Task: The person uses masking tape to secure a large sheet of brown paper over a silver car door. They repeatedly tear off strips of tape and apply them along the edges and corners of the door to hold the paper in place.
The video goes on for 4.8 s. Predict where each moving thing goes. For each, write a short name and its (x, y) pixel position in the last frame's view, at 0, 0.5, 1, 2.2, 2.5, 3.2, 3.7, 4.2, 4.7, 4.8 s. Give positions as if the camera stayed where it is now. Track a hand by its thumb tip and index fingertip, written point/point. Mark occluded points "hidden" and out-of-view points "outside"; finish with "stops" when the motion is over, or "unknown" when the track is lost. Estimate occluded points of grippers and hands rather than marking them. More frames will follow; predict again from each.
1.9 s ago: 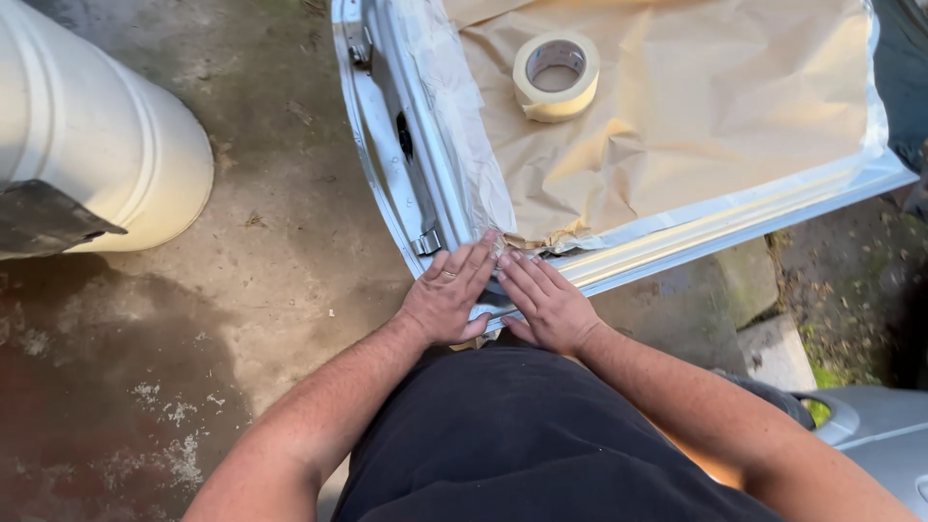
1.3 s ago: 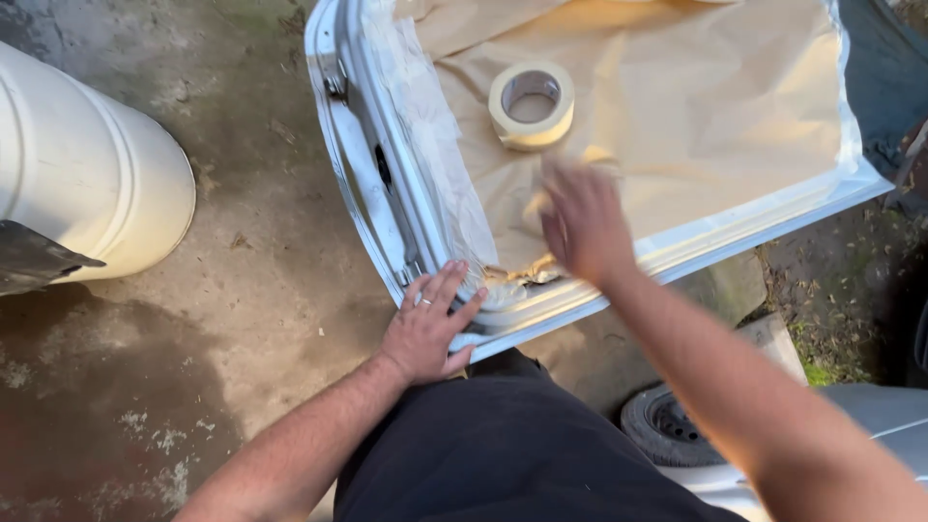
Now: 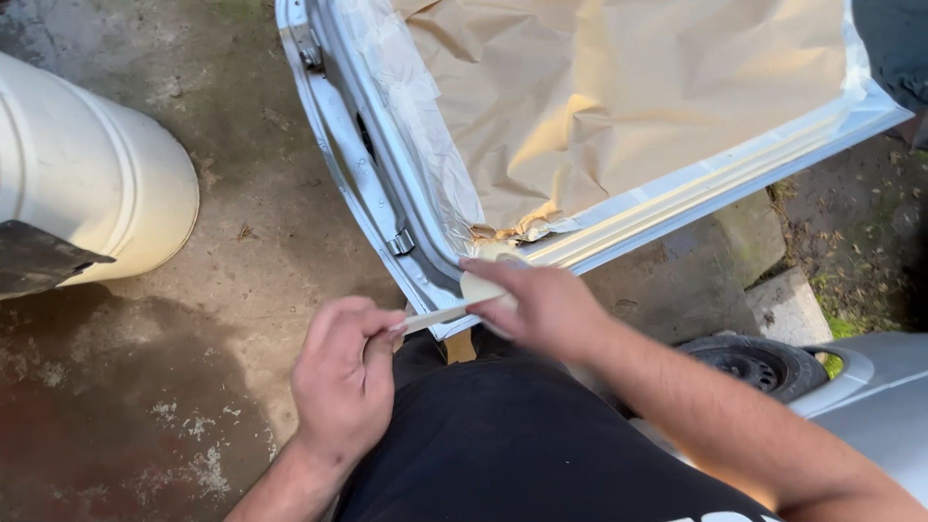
roll of cream masking tape: (493, 278) (516, 228) (494, 100) stops
strip of masking tape: (434, 316) (319, 241) (457, 247) (493, 245) (496, 244) (483, 249) stops
left hand: (397, 323)/(404, 320) (291, 246)/(285, 248) (465, 260)/(447, 230) (498, 289)/(478, 216) (498, 307)/(507, 250) (467, 270)/(460, 234) (470, 264)/(461, 230) (461, 277)/(448, 239) (466, 250)/(450, 221) (464, 253)/(453, 226)
right hand: (475, 311)/(465, 264) (484, 310)/(475, 282) (479, 158)/(498, 135) (505, 252)/(526, 239) (517, 246)/(541, 233) (496, 291)/(489, 250) (497, 300)/(498, 252) (508, 308)/(505, 255) (505, 278)/(499, 230) (510, 278)/(502, 231)

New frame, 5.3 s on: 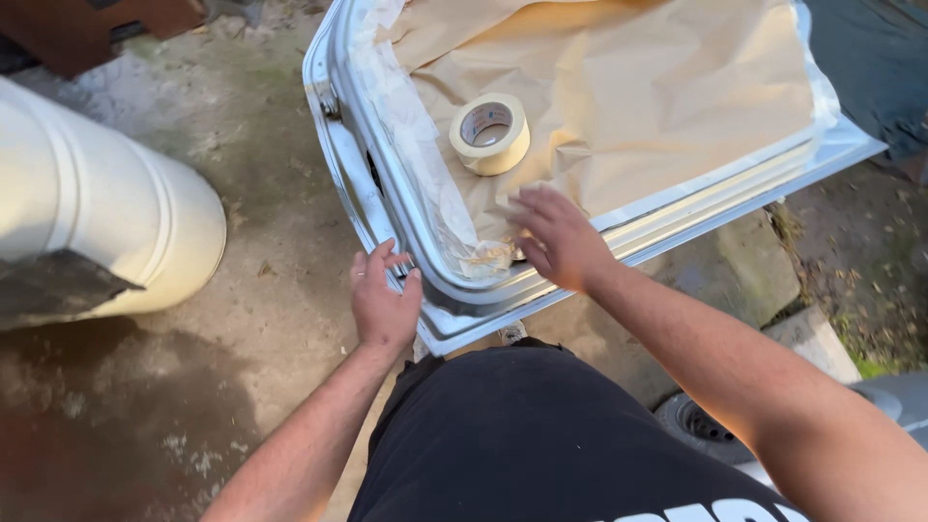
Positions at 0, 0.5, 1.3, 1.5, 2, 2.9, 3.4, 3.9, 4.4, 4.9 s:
roll of cream masking tape: (489, 133) (489, 142) (529, 418) (529, 402) (593, 370) (503, 129) stops
strip of masking tape: hidden hidden hidden (478, 438) (493, 438) (506, 293) (523, 212) (521, 202) (487, 263) (468, 308)
left hand: (420, 279)/(396, 241) (458, 308)/(429, 274) (458, 403)/(454, 401) (433, 455)/(438, 449) (415, 442)/(407, 437) (554, 326)/(482, 300) (545, 250)/(538, 194) (526, 262)/(493, 205) (498, 310)/(454, 270) (486, 349)/(437, 319)
right hand: (517, 241)/(510, 215) (497, 178)/(484, 153) (550, 449)/(520, 383) (526, 439)/(501, 364) (590, 424)/(581, 416) (590, 243)/(587, 238) (572, 247)/(571, 240) (574, 245)/(572, 238) (565, 249)/(561, 242) (564, 237)/(555, 236)

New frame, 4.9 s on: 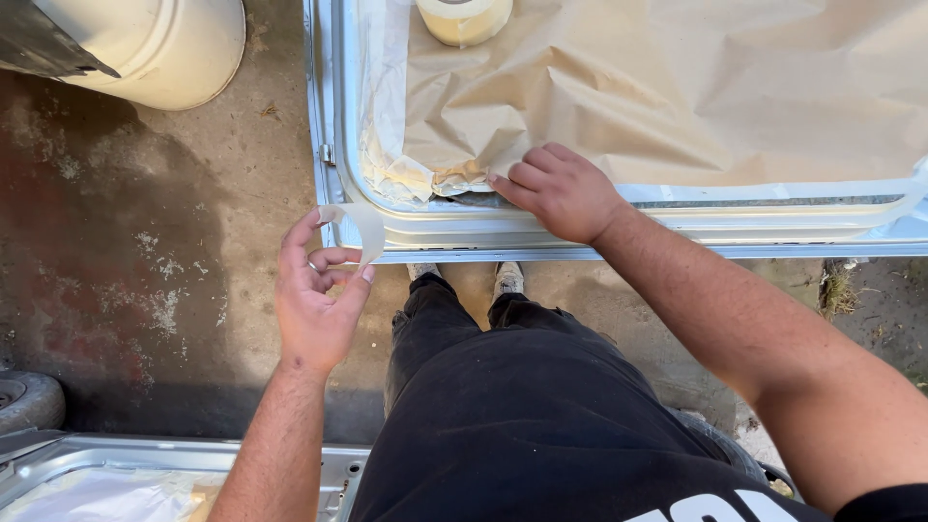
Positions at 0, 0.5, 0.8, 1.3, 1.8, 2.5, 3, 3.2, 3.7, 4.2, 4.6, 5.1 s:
strip of masking tape: (362, 220) (351, 237) (347, 243) (350, 248) (355, 247) (369, 240) (445, 290) (439, 284) (469, 277) (463, 270) (474, 232) (476, 201)
left hand: (364, 271)/(319, 217) (352, 286)/(304, 233) (346, 291)/(301, 239) (347, 295)/(306, 244) (350, 294)/(308, 241) (365, 285)/(327, 233) (439, 291)/(410, 277) (403, 290)/(375, 281) (434, 286)/(416, 271) (455, 277)/(443, 258) (425, 251)/(424, 229) (423, 216)/(421, 197)
right hand: (507, 187)/(500, 182) (532, 207)/(508, 185) (537, 244)/(511, 187) (552, 191)/(549, 181) (554, 175)/(550, 173) (467, 265)/(468, 181) (468, 288)/(470, 228) (486, 258)/(484, 219) (510, 295)/(497, 268) (488, 260)/(497, 257) (509, 254)/(515, 233) (516, 206)/(531, 175)

